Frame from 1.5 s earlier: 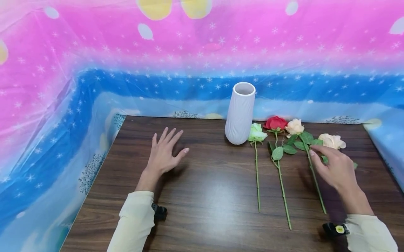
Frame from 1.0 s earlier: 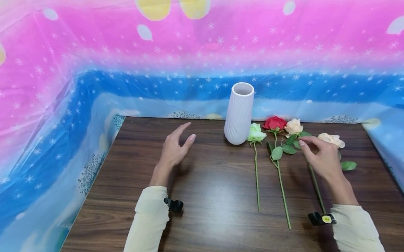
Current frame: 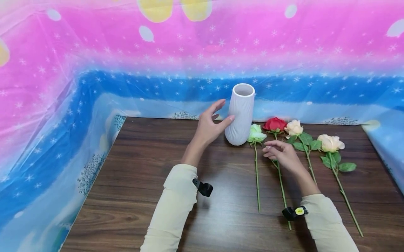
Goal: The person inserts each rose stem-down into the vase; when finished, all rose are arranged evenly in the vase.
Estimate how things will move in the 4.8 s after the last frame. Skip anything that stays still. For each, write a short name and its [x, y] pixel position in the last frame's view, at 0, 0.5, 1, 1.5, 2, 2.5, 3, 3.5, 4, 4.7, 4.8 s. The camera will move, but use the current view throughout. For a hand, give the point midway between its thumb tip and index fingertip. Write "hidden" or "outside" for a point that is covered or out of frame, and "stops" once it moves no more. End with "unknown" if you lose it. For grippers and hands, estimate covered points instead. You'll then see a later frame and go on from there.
pale green rose: [256, 134] [256, 134] [256, 134] [256, 134] [257, 135] [259, 131] [264, 117] [272, 104] [291, 86] [324, 60] [331, 56]
left hand: [225, 108] [232, 96] [238, 92] stops
right hand: [259, 144] [254, 149] [250, 150] [249, 151] [249, 151] [251, 147] [255, 135] [258, 123] [265, 109] [284, 86] [287, 83]

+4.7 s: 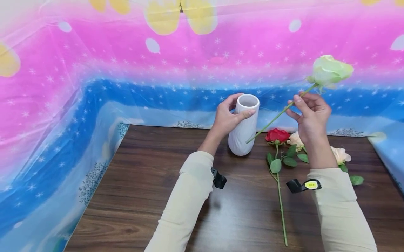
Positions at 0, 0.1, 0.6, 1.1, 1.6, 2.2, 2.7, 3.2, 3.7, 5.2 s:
pale green rose: [330, 73] [336, 69] [372, 49] [387, 29] [390, 16] [359, 24] [320, 38] [298, 51] [278, 58] [265, 77]
right hand: [289, 97] [292, 94] [313, 77] [331, 56] [330, 46] [301, 58] [278, 71] [266, 81] [256, 88] [251, 90]

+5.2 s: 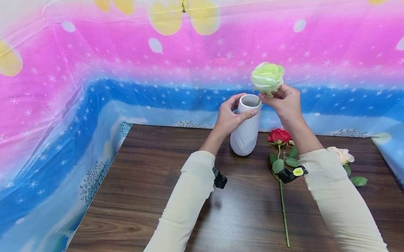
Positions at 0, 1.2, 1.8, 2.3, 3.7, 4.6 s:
pale green rose: [268, 78] [249, 93] stops
right hand: [254, 91] [265, 109] [274, 131] [276, 142] [270, 152] [272, 153]

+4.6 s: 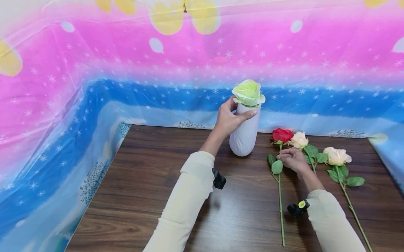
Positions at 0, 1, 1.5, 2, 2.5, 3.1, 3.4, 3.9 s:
red rose: [282, 136] [279, 129] [285, 122] [295, 113] [306, 100] [320, 86] [325, 79] [348, 52]
right hand: [271, 153] [266, 146] [271, 139] [274, 132] [279, 121] [287, 110] [291, 104] [304, 82]

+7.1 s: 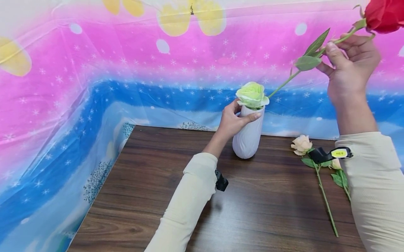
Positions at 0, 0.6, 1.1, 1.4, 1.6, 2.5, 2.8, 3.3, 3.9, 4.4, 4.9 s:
red rose: [385, 14] [357, 17] [342, 23] [331, 26] [326, 28] [297, 50] [291, 55] [285, 63] [292, 65] stops
right hand: [324, 43] [302, 51] [292, 55] [284, 58] [282, 61] [264, 78] [261, 84] [259, 91] [264, 90] [273, 99] [294, 128]

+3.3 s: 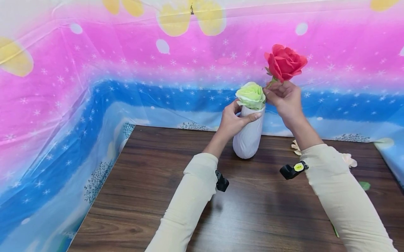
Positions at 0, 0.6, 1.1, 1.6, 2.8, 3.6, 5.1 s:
small peach rose: [296, 148] [296, 148] [296, 148] [296, 148] [296, 148] [296, 148] [312, 143]
right hand: [259, 91] [264, 90] [273, 99] [294, 128] [309, 165] [305, 169] [302, 168]

